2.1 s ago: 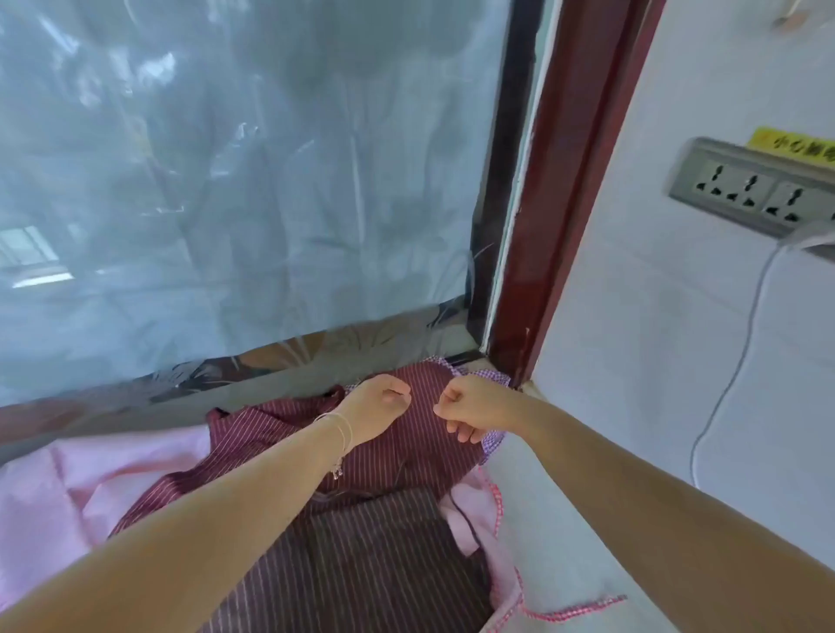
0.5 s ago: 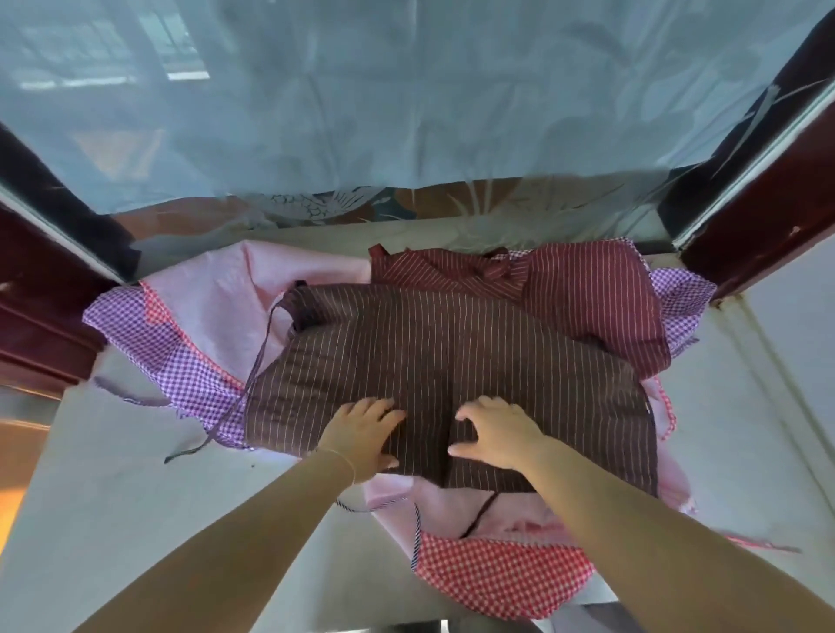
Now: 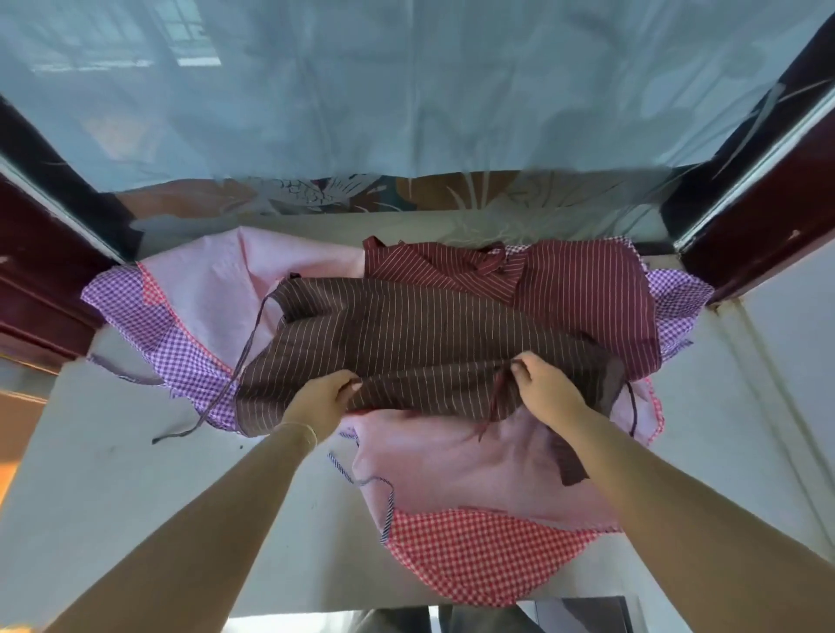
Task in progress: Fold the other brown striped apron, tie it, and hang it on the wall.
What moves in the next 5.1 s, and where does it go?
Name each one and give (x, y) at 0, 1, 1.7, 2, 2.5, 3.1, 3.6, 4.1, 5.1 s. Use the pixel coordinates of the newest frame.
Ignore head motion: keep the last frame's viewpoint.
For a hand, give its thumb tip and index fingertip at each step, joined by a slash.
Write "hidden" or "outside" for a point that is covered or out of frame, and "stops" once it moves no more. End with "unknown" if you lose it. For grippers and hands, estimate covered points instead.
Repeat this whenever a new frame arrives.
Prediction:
brown striped apron: (424, 352) (445, 327) (438, 316) (437, 301) (435, 320) (453, 363) (468, 338) (466, 424) (692, 113)
left hand: (351, 380)/(359, 382) (362, 215)/(357, 188) (394, 170)/(364, 144) (263, 145)/(283, 147) (206, 224)/(207, 221) (478, 204)/(452, 231) (455, 200)/(418, 236) (502, 195)/(418, 213) (377, 92)/(380, 105)
right hand: (507, 361)/(512, 362) (537, 188)/(564, 161) (435, 110)/(426, 108) (604, 165)/(595, 179) (617, 155)/(594, 153) (421, 186)/(467, 202) (565, 111)/(541, 119) (481, 138)/(443, 147) outside

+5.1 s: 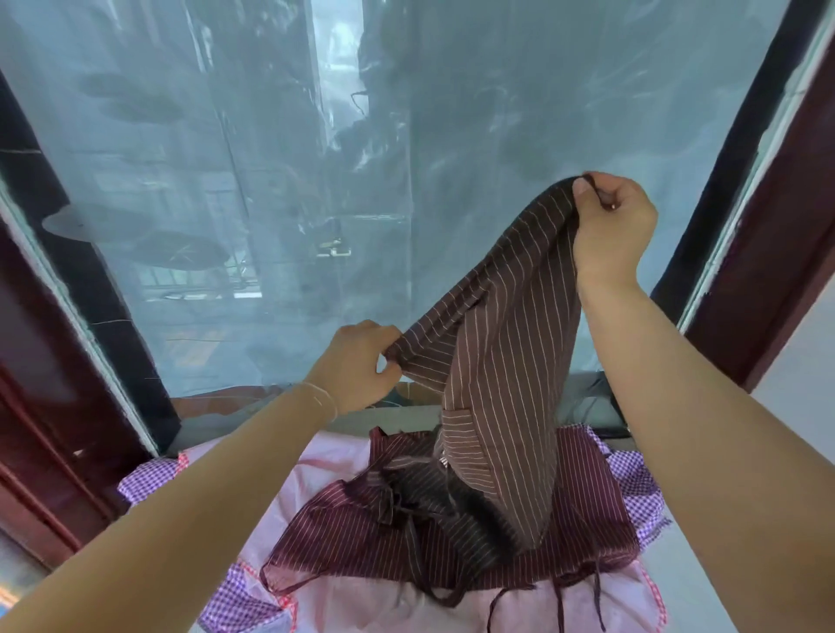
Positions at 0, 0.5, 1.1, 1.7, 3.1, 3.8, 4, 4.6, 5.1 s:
brown striped apron: (496, 385) (447, 416) (482, 452) (447, 460) (403, 422) (377, 402) (373, 410) (363, 414) (404, 427)
left hand: (396, 353)/(397, 357) (366, 297)/(371, 294) (426, 357)/(421, 370) (450, 368)/(471, 371) (414, 241)/(419, 252) (290, 220)/(301, 225) (264, 232)/(276, 239) (257, 241)/(270, 254) (387, 245)/(392, 253)
right hand: (582, 187)/(583, 182) (565, 284)/(566, 281) (567, 303)/(570, 299) (530, 328)/(527, 325) (421, 322)/(446, 295) (451, 407)/(466, 403) (470, 419)/(480, 417) (477, 421)/(458, 380) (424, 379)/(422, 378)

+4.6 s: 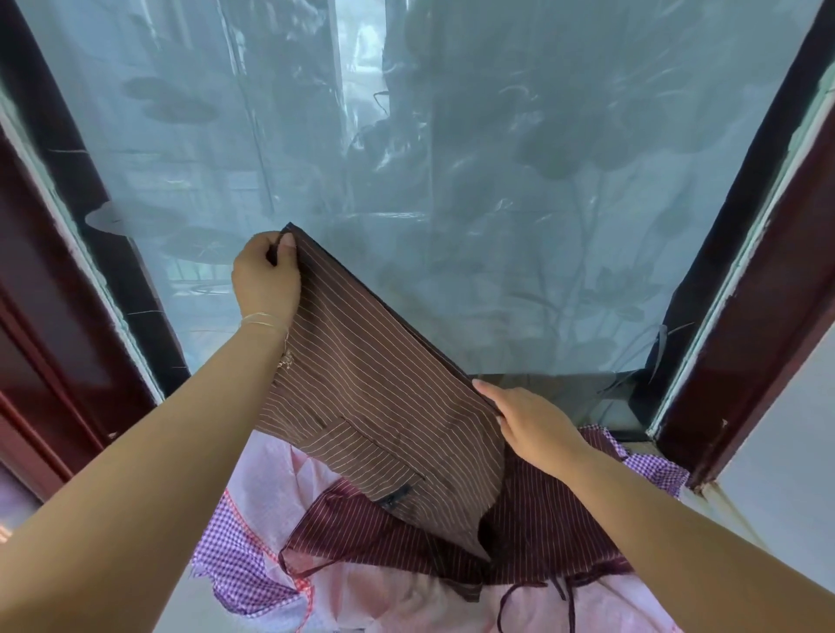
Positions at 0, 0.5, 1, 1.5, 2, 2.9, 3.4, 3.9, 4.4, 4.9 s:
brown striped apron: (381, 405) (421, 418) (394, 406) (385, 386) (427, 440) (419, 600) (411, 583) (413, 582) (417, 589) (428, 578)
left hand: (285, 236)/(296, 249) (408, 241)/(413, 249) (295, 253)/(305, 262) (315, 209)/(326, 215) (247, 385)/(242, 394) (252, 529)/(248, 546) (269, 603)/(254, 622) (324, 589)/(306, 564) outside/(467, 545) outside/(469, 546)
right hand: (492, 416)/(474, 375) (441, 373)/(438, 372) (516, 410)/(525, 414) (473, 430)/(485, 434) (516, 377)/(520, 367) (486, 469)/(495, 475) (422, 562)/(424, 530) (461, 563)/(461, 539) (534, 550)/(537, 552) (503, 502)/(535, 498)

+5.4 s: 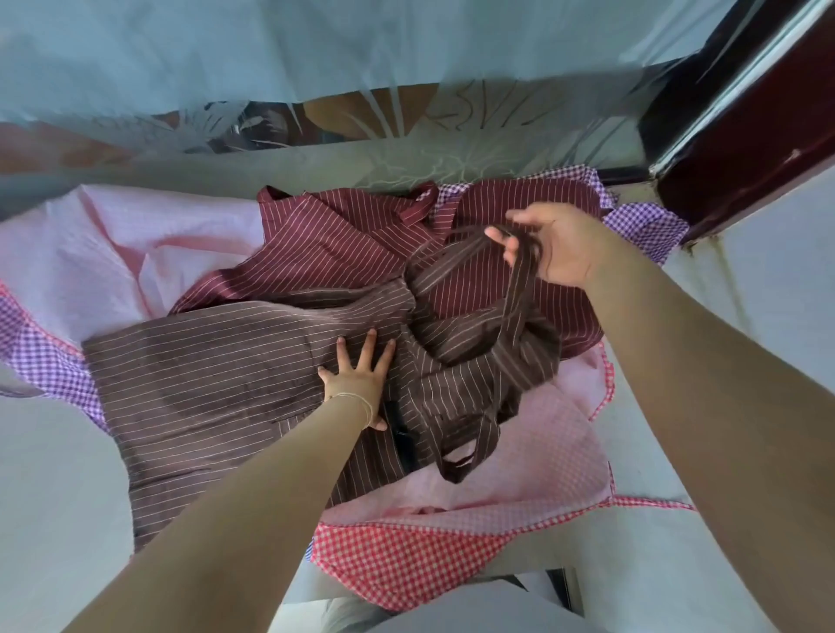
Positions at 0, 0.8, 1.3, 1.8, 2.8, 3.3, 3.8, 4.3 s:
brown striped apron: (333, 392) (341, 396) (346, 391) (374, 386) (385, 374) (387, 385) (384, 397) (403, 396)
left hand: (383, 429)/(387, 341) (385, 429)/(389, 339) (399, 302)/(377, 265) (383, 265)/(375, 259) (535, 342)/(520, 335) (536, 341)/(531, 306) (483, 304)/(467, 261) (464, 295)/(443, 250)
right hand: (511, 217)/(501, 218) (582, 153)/(620, 78) (509, 333)/(527, 355) (590, 318)/(607, 344) (633, 315)/(624, 328) (628, 376)/(635, 370) (597, 297)/(608, 283) (717, 256)/(712, 257)

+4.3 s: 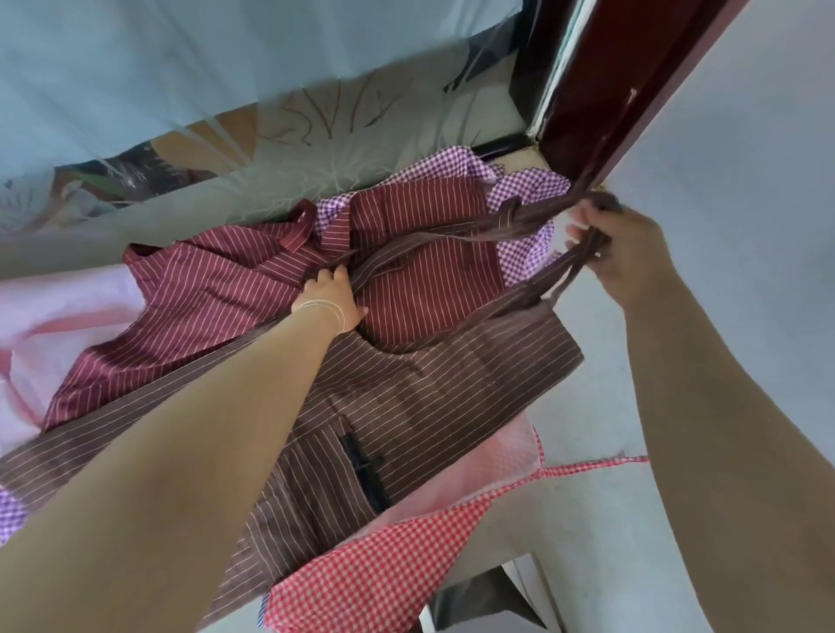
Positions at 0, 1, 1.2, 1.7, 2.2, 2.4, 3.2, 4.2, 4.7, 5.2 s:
brown striped apron: (313, 431) (313, 436) (286, 442) (264, 451) (216, 482) (217, 477) (217, 477) (237, 468) (236, 473) (239, 498)
left hand: (366, 307)/(336, 266) (333, 245)/(397, 299) (298, 321)/(339, 325) (273, 377)/(282, 387) (167, 400)/(187, 399) (115, 415)/(169, 428) (139, 437)/(103, 438) (314, 570)/(313, 507) (292, 550)/(291, 492) (213, 505)/(216, 498)
right hand: (581, 214)/(576, 216) (448, 250)/(442, 227) (355, 428)/(332, 400) (401, 454)/(420, 395) (293, 478)/(289, 446) (240, 525)/(253, 468) (312, 485)/(305, 451) (359, 536)/(330, 497) (374, 490)/(334, 467) (329, 427)/(335, 424)

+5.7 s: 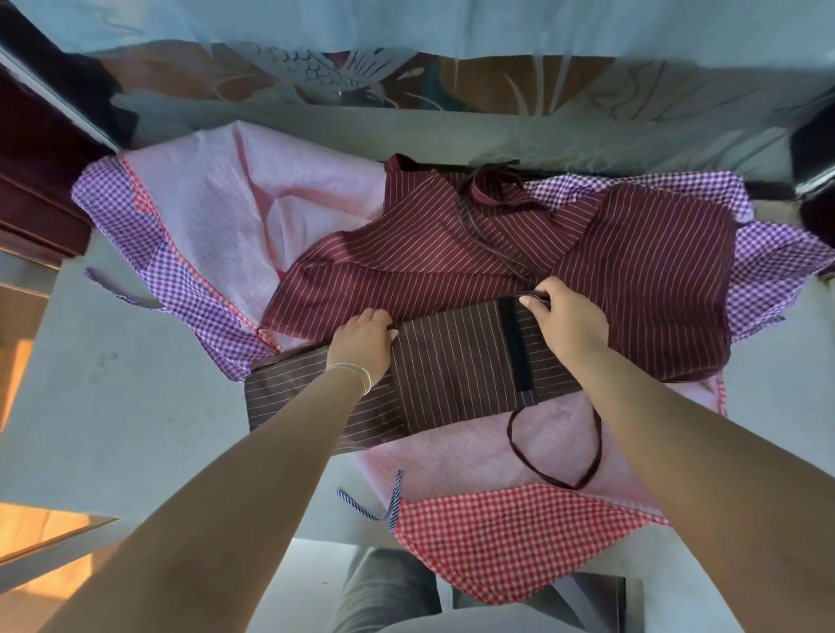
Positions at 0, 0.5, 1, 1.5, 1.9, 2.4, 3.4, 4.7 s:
brown striped apron: (424, 372) (422, 370) (432, 377) (440, 388) (440, 390) (433, 387) (514, 383) (523, 369)
left hand: (391, 325)/(387, 323) (390, 326)/(382, 325) (402, 335)/(402, 332) (437, 398)/(420, 348) (357, 383)/(335, 367) (321, 366)/(329, 357) (485, 317)/(479, 348) (515, 403)/(531, 364)
right hand: (528, 295)/(540, 292) (537, 285)/(559, 285) (561, 324)/(575, 328) (452, 412)/(452, 369) (420, 420)/(435, 363) (409, 428)/(422, 346) (486, 379)/(491, 368) (578, 332)/(602, 327)

